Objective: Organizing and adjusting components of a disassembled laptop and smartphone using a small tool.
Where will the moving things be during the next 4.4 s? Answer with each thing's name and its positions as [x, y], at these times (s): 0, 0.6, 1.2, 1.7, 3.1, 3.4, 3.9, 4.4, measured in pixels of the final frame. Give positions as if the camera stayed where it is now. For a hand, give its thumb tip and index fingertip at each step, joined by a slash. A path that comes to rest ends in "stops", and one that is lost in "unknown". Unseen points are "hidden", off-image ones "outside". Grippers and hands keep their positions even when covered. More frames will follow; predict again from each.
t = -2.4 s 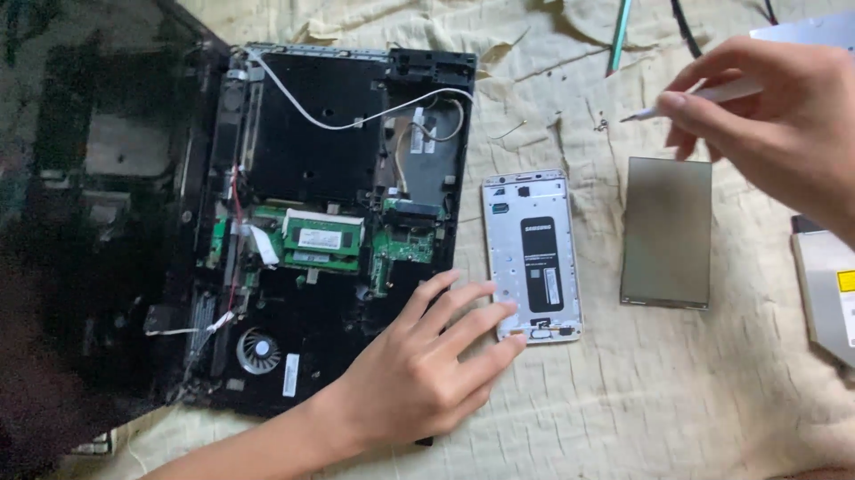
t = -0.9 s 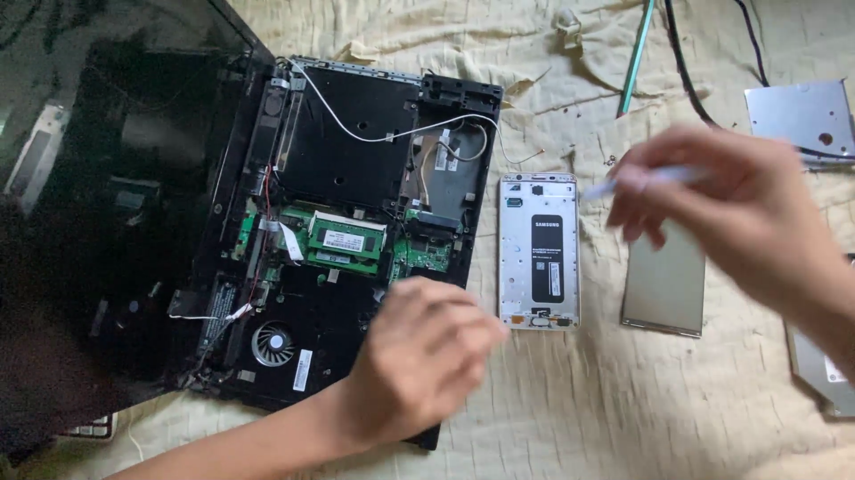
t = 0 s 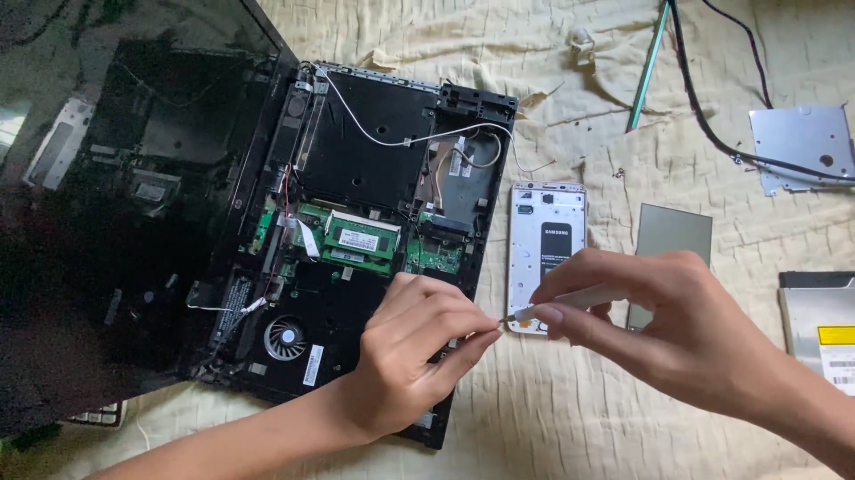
left hand: [498, 335]/[494, 329] [492, 325]/[496, 316] [483, 322]/[489, 306] [481, 321]/[484, 311] [486, 333]/[488, 317] stops
right hand: [547, 326]/[538, 316] [554, 330]/[541, 319] [540, 327]/[526, 311] [539, 331]/[523, 311] [540, 321]/[519, 317] [536, 332]/[517, 315] [535, 331]/[519, 322] [536, 329]/[516, 327]

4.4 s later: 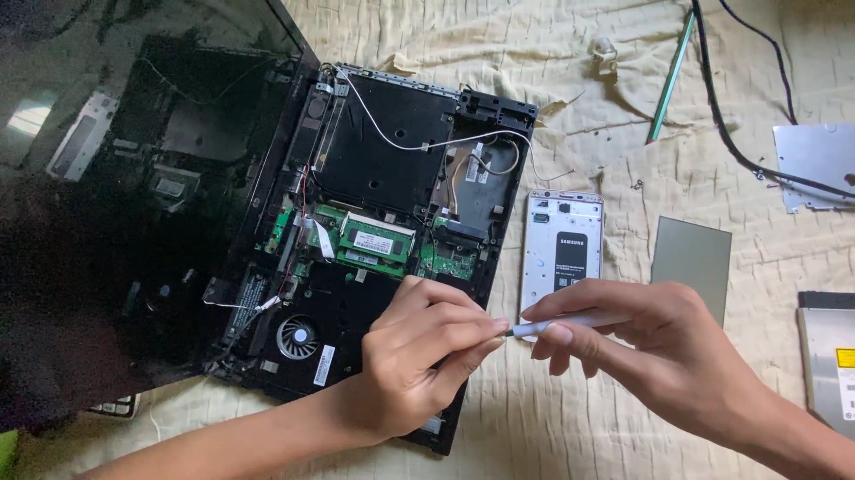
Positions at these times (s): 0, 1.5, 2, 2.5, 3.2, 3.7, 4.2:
small white precision screwdriver: [577, 321] [583, 247] [581, 248] [610, 209] [565, 211] [570, 207] [566, 213]
left hand: [501, 342]/[504, 327] [522, 359]/[529, 337] [520, 359]/[528, 341] [520, 359]/[530, 340] [517, 360]/[527, 336] [516, 361]/[526, 336] [516, 359]/[530, 318]
right hand: [550, 340]/[530, 337] [578, 255]/[583, 251] [582, 252]/[574, 235] [617, 209]/[614, 199] [569, 214]/[570, 211] [570, 210]/[576, 210] [565, 215]/[567, 215]

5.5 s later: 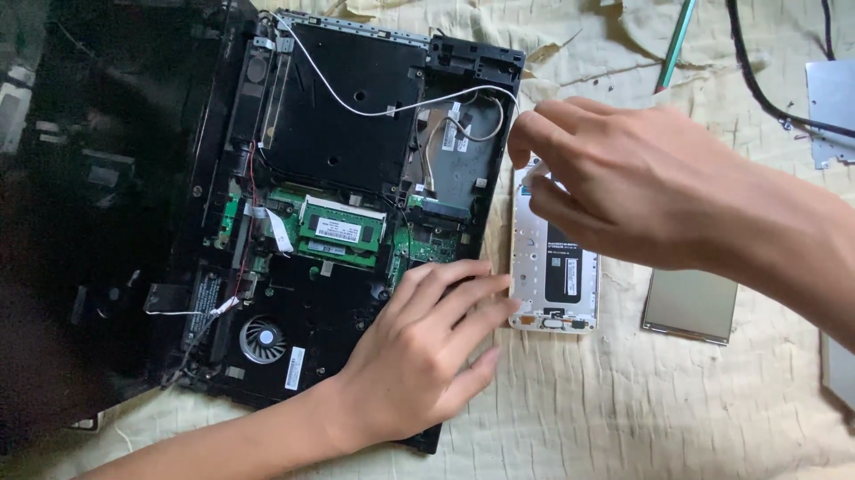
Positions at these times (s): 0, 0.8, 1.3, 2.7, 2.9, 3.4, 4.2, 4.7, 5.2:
left hand: [494, 352]/[513, 302] [504, 371]/[527, 323] [503, 371]/[526, 324] [503, 372]/[525, 322] [503, 369]/[526, 320] [506, 373]/[524, 319] [505, 375]/[523, 323] [497, 373]/[523, 319] [495, 375]/[520, 320]
right hand: [541, 177]/[540, 157] [530, 155]/[524, 152] [515, 163]/[520, 141] [519, 163]/[515, 145] [511, 137]/[553, 163] [497, 136]/[538, 146] [520, 155]/[515, 140] [518, 152]/[518, 148] [516, 148]/[541, 173]

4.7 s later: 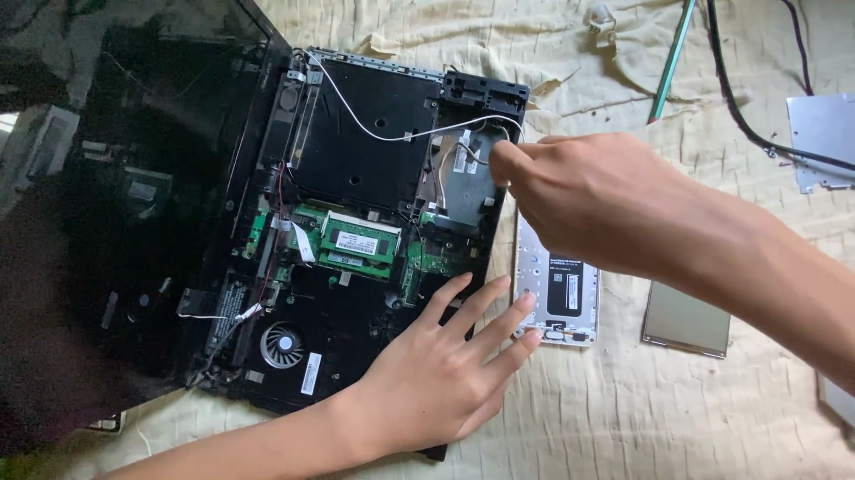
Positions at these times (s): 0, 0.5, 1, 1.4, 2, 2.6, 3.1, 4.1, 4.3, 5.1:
right hand: [522, 179]/[522, 176] [521, 176]/[543, 198] [531, 174]/[556, 196] [527, 197]/[542, 195] [522, 179]/[525, 182] [531, 180]/[561, 194] [548, 190]/[552, 207] [536, 189]/[553, 204] [533, 190]/[539, 190] [722, 150]/[716, 148]

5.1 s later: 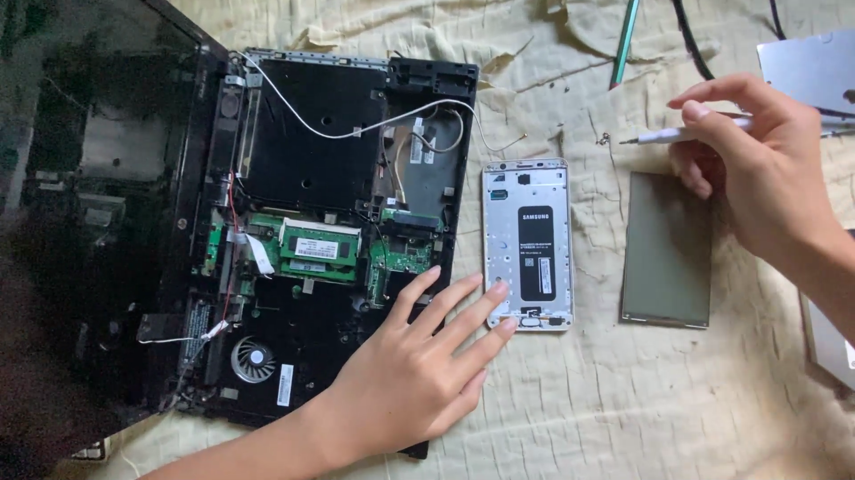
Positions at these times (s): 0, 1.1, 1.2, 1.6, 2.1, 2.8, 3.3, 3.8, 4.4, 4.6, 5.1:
small white precision screwdriver: [697, 131] [696, 118] [702, 113] [709, 115] [696, 131] [544, 310] [543, 298] [523, 283] [513, 293] stops
left hand: [480, 379]/[506, 325] [485, 378]/[508, 323] [482, 378]/[508, 332] [479, 363]/[495, 328] [480, 363]/[495, 329] [475, 341]/[461, 321] [465, 331]/[462, 325] [436, 312]/[433, 302] [436, 323]/[428, 320] [438, 327]/[432, 321] [436, 329]/[434, 325]
right hand: [689, 114]/[683, 112] [683, 98]/[673, 102] [694, 91]/[686, 96] [706, 91]/[699, 98] [670, 118]/[665, 116] [537, 330]/[512, 323] [525, 317]/[509, 310] [521, 286]/[489, 284] [513, 308]/[480, 291] [513, 306]/[479, 293] [513, 308]/[480, 303]

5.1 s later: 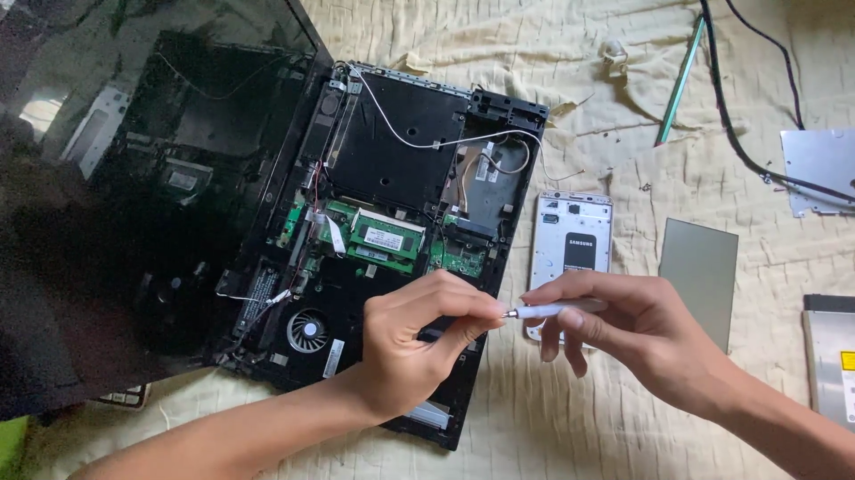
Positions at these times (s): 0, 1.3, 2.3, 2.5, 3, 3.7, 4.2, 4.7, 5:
small white precision screwdriver: [564, 308] [560, 319] [566, 315] [567, 311] [566, 315] [564, 318] [564, 318] [562, 325] [619, 285]
left hand: [494, 323]/[498, 315] [499, 335]/[499, 327] [503, 333]/[508, 313] [509, 350]/[513, 314] [502, 334]/[502, 320] [497, 337]/[501, 330] [497, 338]/[500, 328] [501, 344]/[504, 328] [514, 345]/[519, 330]
right hand: [562, 316]/[528, 309] [562, 326]/[525, 314] [572, 321]/[536, 305] [572, 317]/[544, 313] [569, 319]/[539, 315] [567, 322]/[538, 316] [570, 322]/[536, 314] [568, 328]/[532, 324] [618, 308]/[599, 277]

